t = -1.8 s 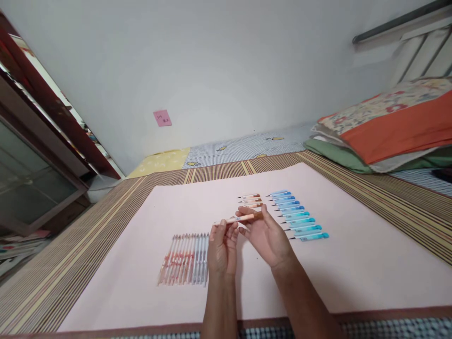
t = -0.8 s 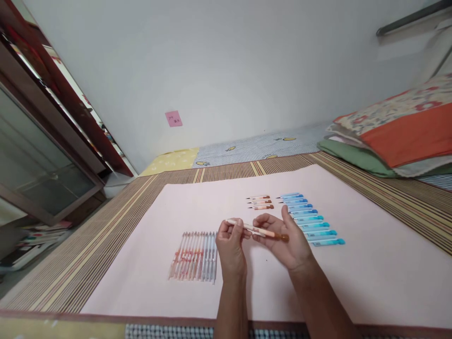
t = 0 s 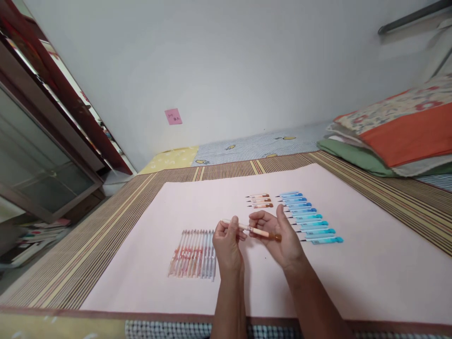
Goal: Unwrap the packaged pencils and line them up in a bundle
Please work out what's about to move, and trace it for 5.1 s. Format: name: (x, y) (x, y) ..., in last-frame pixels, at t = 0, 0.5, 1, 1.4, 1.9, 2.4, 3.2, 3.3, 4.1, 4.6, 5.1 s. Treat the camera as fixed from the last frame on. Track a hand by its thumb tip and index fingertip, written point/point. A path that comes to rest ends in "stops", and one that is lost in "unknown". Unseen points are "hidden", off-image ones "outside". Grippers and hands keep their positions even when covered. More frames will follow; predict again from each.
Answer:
peach pen barrel with brown top: (264, 234) (266, 231) (263, 216) (266, 211) (261, 210) (267, 208) (272, 211) (272, 212) (273, 214) (269, 213) (278, 211)
pale pen tip section with white refill: (233, 224) (236, 223) (232, 221) (245, 229) (252, 227) (253, 228) (251, 231) (256, 229) (253, 226) (248, 227) (251, 222)
left hand: (236, 216)/(234, 229) (238, 217)/(239, 219) (236, 218)/(234, 217) (256, 224)/(251, 223) (249, 220)/(253, 234) (257, 225)/(256, 233) (260, 226)/(255, 230) (255, 223)/(257, 234) (249, 221)/(249, 227) (243, 219)/(247, 230) (244, 221)/(244, 232)
right hand: (280, 204)/(253, 217) (283, 204)/(258, 215) (255, 215)/(255, 216) (255, 213)/(257, 219) (260, 212)/(256, 220) (257, 213)/(263, 224) (260, 211)/(260, 219) (260, 211)/(259, 218) (262, 212)/(258, 215) (259, 214)/(258, 211) (270, 209)/(273, 209)

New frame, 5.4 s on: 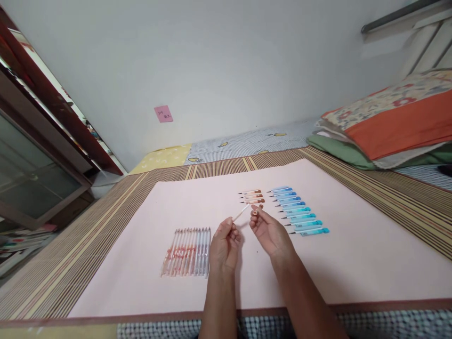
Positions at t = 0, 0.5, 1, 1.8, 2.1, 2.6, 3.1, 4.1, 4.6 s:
peach pen barrel with brown top: (257, 209) (229, 226) (230, 226) (259, 218) (268, 204) (268, 202) (270, 201) (261, 206) (259, 204)
pale pen tip section with white refill: (238, 216) (214, 214) (213, 213) (224, 212) (234, 213) (243, 218) (242, 218) (236, 221) (237, 221)
left hand: (232, 219)/(230, 221) (212, 217)/(218, 219) (212, 218)/(217, 219) (221, 219)/(222, 220) (227, 218)/(227, 220) (236, 218)/(236, 223) (234, 216)/(234, 223) (239, 219)/(237, 222) (239, 218)/(238, 222)
right hand: (255, 207)/(257, 208) (223, 233)/(228, 233) (227, 230)/(227, 232) (257, 220)/(258, 222) (261, 205)/(262, 207) (262, 201)/(262, 199) (263, 201)/(263, 198) (252, 207)/(254, 209) (246, 209)/(249, 213)

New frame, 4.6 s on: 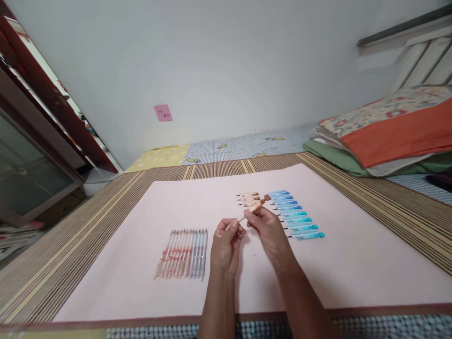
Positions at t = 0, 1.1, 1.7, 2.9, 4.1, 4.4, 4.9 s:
peach pen barrel with brown top: (258, 206) (262, 209) (258, 207) (250, 211) (228, 236) (224, 242) (215, 264)
pale pen tip section with white refill: (235, 223) (237, 224) (235, 224) (222, 220) (216, 224) (215, 230) (213, 239)
left hand: (237, 220)/(236, 224) (241, 221)/(240, 222) (236, 220)/(236, 225) (226, 218)/(225, 218) (206, 215)/(208, 224) (156, 233)/(162, 232) (160, 235)/(165, 233)
right hand: (245, 212)/(247, 216) (250, 206)/(254, 219) (246, 209)/(247, 214) (256, 205)/(241, 209) (226, 240)/(232, 246) (225, 245)/(229, 250) (213, 259)/(213, 243)

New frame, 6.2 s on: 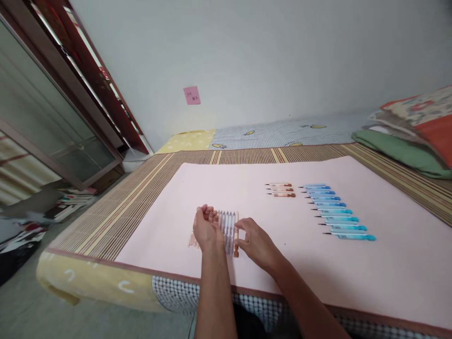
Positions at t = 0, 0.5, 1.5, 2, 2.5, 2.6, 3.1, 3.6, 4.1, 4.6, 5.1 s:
peach pen barrel with brown top: (286, 195) (286, 195) (286, 195) (286, 195) (285, 205) (285, 206) (283, 211) stops
pale peach pen tip section: hidden hidden hidden hidden hidden hidden (279, 205) (264, 205) (259, 205) (255, 205) (253, 205)
white pen refill with dark tip: (275, 194) (275, 194) (275, 194) (275, 194) (278, 198) (278, 197) (278, 207) (278, 207) (277, 210) (285, 200) (279, 195)
left hand: (200, 207)/(205, 207) (201, 207)/(206, 206) (211, 204)/(215, 205) (244, 196)/(245, 199) (245, 198)/(247, 200) (244, 198)/(247, 201) (255, 203)/(256, 203) (257, 202)/(261, 205) (258, 200)/(260, 199) (251, 202)/(253, 204) (245, 203)/(248, 205)
right hand: (241, 240)/(235, 230) (240, 235)/(234, 222) (258, 223)/(253, 223) (289, 193)/(282, 193) (291, 195)/(284, 196) (290, 198)/(285, 200) (289, 204)/(281, 203) (292, 203)/(284, 198) (299, 211)/(294, 214) (297, 199)/(296, 200) (301, 187)/(297, 189)

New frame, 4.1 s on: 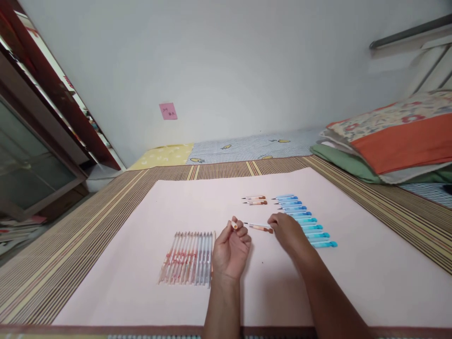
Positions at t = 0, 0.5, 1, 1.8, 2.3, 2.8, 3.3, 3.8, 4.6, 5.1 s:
peach pen barrel with brown top: (263, 229) (263, 229) (263, 229) (263, 229) (263, 229) (260, 220) (265, 215) (263, 219) (268, 219) (272, 217)
white pen refill with dark tip: (255, 225) (260, 216) (252, 213) (245, 219) (233, 214) (237, 215) (241, 218) (240, 223) hidden hidden
left hand: (233, 221)/(234, 219) (227, 222)/(229, 224) (222, 223)/(224, 226) (233, 221)/(230, 219) (222, 223)/(224, 224) (221, 223)/(224, 224) (220, 222)/(223, 226) (224, 220)/(225, 228) (238, 222)/(235, 218) (242, 222)/(240, 224)
right hand: (274, 226)/(269, 229) (270, 215)/(269, 215) (269, 205)/(267, 207) (256, 213)/(255, 219) (264, 212)/(261, 208) (259, 222)/(260, 224) (263, 217)/(264, 213) (261, 221)/(262, 217) (251, 220)/(253, 225) (254, 216)/(262, 229)

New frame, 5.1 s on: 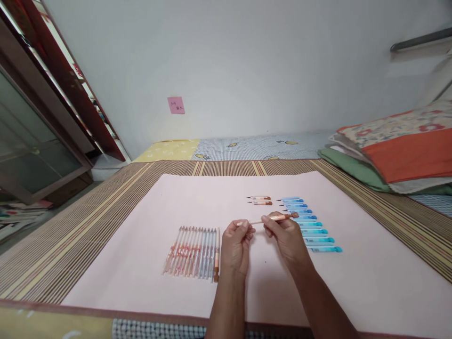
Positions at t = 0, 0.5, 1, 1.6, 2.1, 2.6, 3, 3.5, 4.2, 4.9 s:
peach pen barrel with brown top: (280, 218) (278, 212) (282, 212) (279, 209) (278, 216) (260, 219) (262, 224) (251, 243) (229, 266) (225, 268)
pale peach pen tip section: (243, 224) (244, 224) (249, 227) (254, 224) (242, 222) (236, 219) (232, 220) (230, 221) (226, 240) (223, 240)
left hand: (249, 221)/(246, 223) (251, 222)/(247, 222) (255, 219)/(262, 229) (254, 220)/(260, 228) (248, 218)/(250, 223) (235, 217)/(237, 218) (236, 216)/(236, 217) (235, 216)/(232, 227) (186, 221)/(185, 222) (187, 222)/(186, 222)
right hand: (262, 216)/(268, 229) (265, 215)/(262, 214) (268, 212)/(272, 224) (269, 214)/(262, 209) (263, 215)/(257, 213) (276, 211)/(250, 212) (287, 212)/(250, 215) (251, 234)/(249, 233) (223, 258)/(224, 237) (236, 290)/(234, 278)

